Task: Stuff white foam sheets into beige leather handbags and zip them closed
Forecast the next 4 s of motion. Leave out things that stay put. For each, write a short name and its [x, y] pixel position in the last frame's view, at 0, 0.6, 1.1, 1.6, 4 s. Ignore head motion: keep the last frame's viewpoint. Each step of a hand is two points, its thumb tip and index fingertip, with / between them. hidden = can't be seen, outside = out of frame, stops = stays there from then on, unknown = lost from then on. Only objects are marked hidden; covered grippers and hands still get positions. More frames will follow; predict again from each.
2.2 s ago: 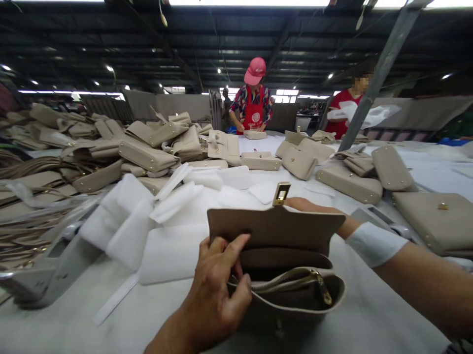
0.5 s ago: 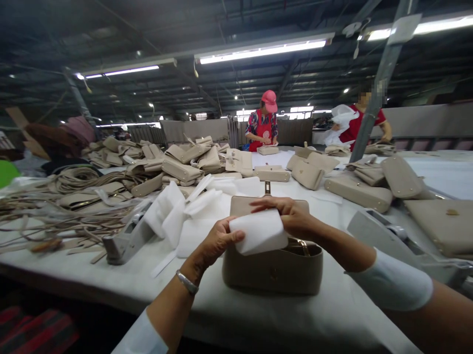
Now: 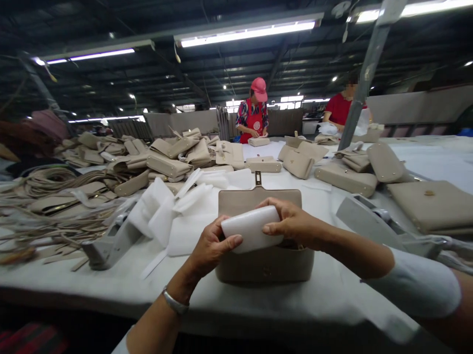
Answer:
beige leather handbag: [265, 251] [267, 245] [266, 246] [270, 255] [270, 259]
white foam sheets: [252, 229] [282, 209] [271, 221] [274, 242] hidden
left hand: [241, 236]/[238, 227] [243, 246]/[248, 250] [244, 261]/[254, 252] [239, 260]/[251, 255] [237, 269]/[232, 229]
right hand: [262, 226]/[259, 209] [294, 209]/[290, 196] [281, 221]/[275, 206] [287, 237]/[267, 234] [242, 242]/[247, 242]

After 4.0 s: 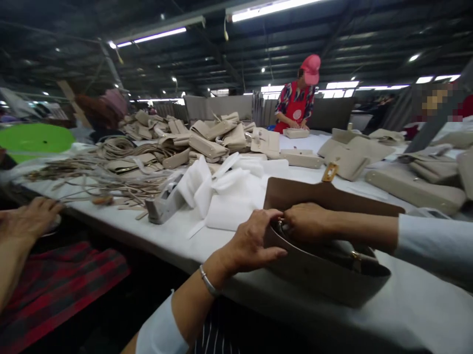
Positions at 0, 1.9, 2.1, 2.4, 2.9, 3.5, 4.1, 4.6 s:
beige leather handbag: [325, 254] [319, 259] [317, 260] [320, 255] [332, 262] [326, 258] [331, 259] [334, 262]
left hand: [283, 254]/[281, 215] [276, 233]/[287, 222] [275, 231]/[282, 228] [274, 229]/[277, 234] [346, 253]/[347, 254] [340, 262]/[331, 264] [329, 268]/[333, 273] [336, 273]/[337, 274]
right hand: [284, 230]/[288, 232] [284, 237]/[288, 239] [288, 239]/[289, 237] [355, 248]/[344, 239] [394, 283]/[395, 284] [381, 281]/[391, 289] [380, 281]/[390, 290] [368, 270]/[373, 276]

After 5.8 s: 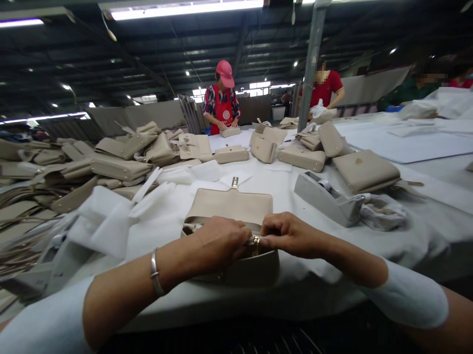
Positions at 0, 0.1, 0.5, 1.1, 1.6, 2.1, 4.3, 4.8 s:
beige leather handbag: [231, 246] [231, 247] [231, 247] [229, 251] [225, 252] [219, 253] hidden hidden
left hand: [244, 246]/[240, 248] [243, 246]/[241, 243] [259, 243]/[254, 241] [240, 229]/[236, 232] [196, 224]/[194, 229] [175, 225]/[176, 231] unknown
right hand: [262, 243]/[267, 244] [261, 242]/[267, 244] [268, 244]/[269, 247] [265, 244]/[273, 247] [263, 253]/[270, 260] [254, 267]/[261, 277] [228, 157]/[223, 149] [226, 162]/[225, 163]

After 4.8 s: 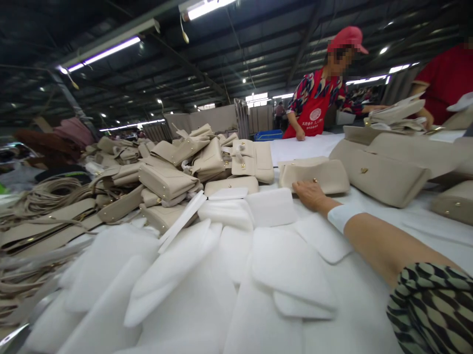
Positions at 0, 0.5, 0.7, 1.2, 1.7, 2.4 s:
beige leather handbag: [313, 177] [415, 230] outside outside outside outside
right hand: [300, 188]/[297, 189] [446, 337]/[425, 328] unknown

